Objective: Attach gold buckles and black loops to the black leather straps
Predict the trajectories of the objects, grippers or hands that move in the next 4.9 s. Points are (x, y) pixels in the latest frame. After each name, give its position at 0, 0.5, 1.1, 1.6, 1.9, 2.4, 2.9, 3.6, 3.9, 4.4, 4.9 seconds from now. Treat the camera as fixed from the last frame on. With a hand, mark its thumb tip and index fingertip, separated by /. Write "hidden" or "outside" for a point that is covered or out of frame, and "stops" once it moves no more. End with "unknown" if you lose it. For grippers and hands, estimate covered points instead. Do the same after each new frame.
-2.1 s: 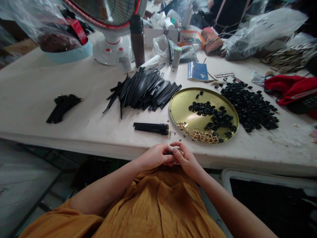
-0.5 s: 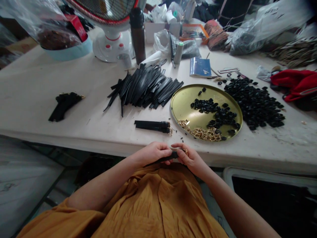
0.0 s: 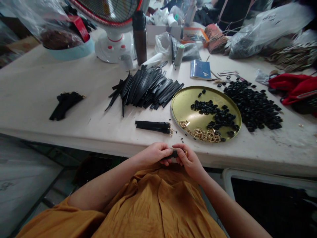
black leather strap with gold buckle: (172, 154) (174, 150) (159, 124) hidden hidden hidden hidden hidden hidden hidden hidden
bundle of black straps with gold buckles: (154, 126) (154, 126) (156, 123) (115, 103) (55, 93) (54, 97) hidden hidden hidden hidden hidden
black leather strap: hidden hidden hidden hidden hidden hidden (152, 103) (177, 182) (172, 164) (176, 130) (174, 123)
left hand: (175, 152)/(171, 157) (170, 150)/(167, 152) (157, 128)/(160, 121) (113, 107)/(117, 102) (75, 100)/(67, 92) (165, 102)/(163, 101) (157, 102)/(154, 106) (179, 159)/(176, 157) (178, 143)/(175, 144) (184, 119)/(182, 120) (185, 113)/(187, 118)
right hand: (177, 149)/(173, 148) (171, 154)/(168, 145) (165, 130)/(163, 122) (157, 134)/(164, 118) (159, 131)/(159, 121) (161, 132)/(159, 125) (179, 129)/(181, 117) (178, 179)/(178, 186) (185, 156)/(185, 164) (224, 126)/(222, 129) (237, 127)/(237, 127)

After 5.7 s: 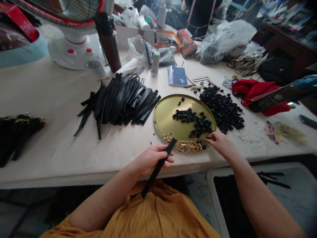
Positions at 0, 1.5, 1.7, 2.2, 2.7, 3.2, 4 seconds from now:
black leather strap: (158, 167) (164, 151) (167, 156) (162, 164) (167, 159) (169, 159) (174, 163)
gold buckle: hidden (184, 141) (180, 146) (177, 158) (177, 152) (180, 152) (175, 164)
left hand: (171, 155)/(175, 151) (172, 150)/(170, 154) (179, 145)/(175, 149) (178, 154)/(174, 156) (173, 159)/(173, 164) (173, 162)/(172, 167) (176, 166)/(171, 171)
right hand: (206, 140)/(209, 141) (186, 140)/(185, 142) (182, 147)/(182, 147) (179, 159)/(175, 162) (180, 153)/(181, 151) (181, 152)/(182, 152) (179, 159)/(178, 164)

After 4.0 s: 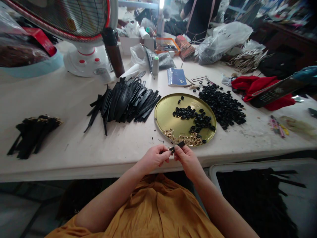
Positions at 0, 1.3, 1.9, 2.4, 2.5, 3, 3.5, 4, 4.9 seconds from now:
black leather strap: (171, 150) (171, 149) (172, 147) (173, 143) (173, 142) (171, 141) (175, 151) (176, 147) (171, 146)
gold buckle: (172, 151) (170, 153) (171, 148) (172, 143) (172, 142) hidden hidden hidden (169, 147)
small black loop: hidden hidden hidden hidden hidden hidden (204, 137) (190, 139) (174, 145)
left hand: (172, 152)/(168, 157) (170, 152)/(167, 159) (174, 150)/(168, 156) (175, 146)/(172, 152) (175, 145)/(171, 152) (175, 143)/(175, 146) (177, 151)/(173, 157) (178, 148)/(177, 154) (170, 147)/(171, 145)
right hand: (175, 146)/(175, 152) (173, 151)/(173, 153) (175, 148)/(175, 149) (175, 143)/(175, 145) (175, 142)/(176, 144) (198, 138)/(197, 138) (203, 140)/(204, 140) (193, 137)/(190, 140) (175, 143)/(174, 146)

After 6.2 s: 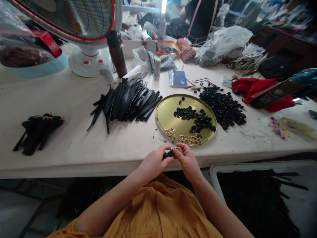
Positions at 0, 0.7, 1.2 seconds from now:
gold buckle: (174, 151) (174, 152) (176, 158)
left hand: (172, 159)/(172, 149) (169, 160)/(169, 159) (169, 162)/(168, 162)

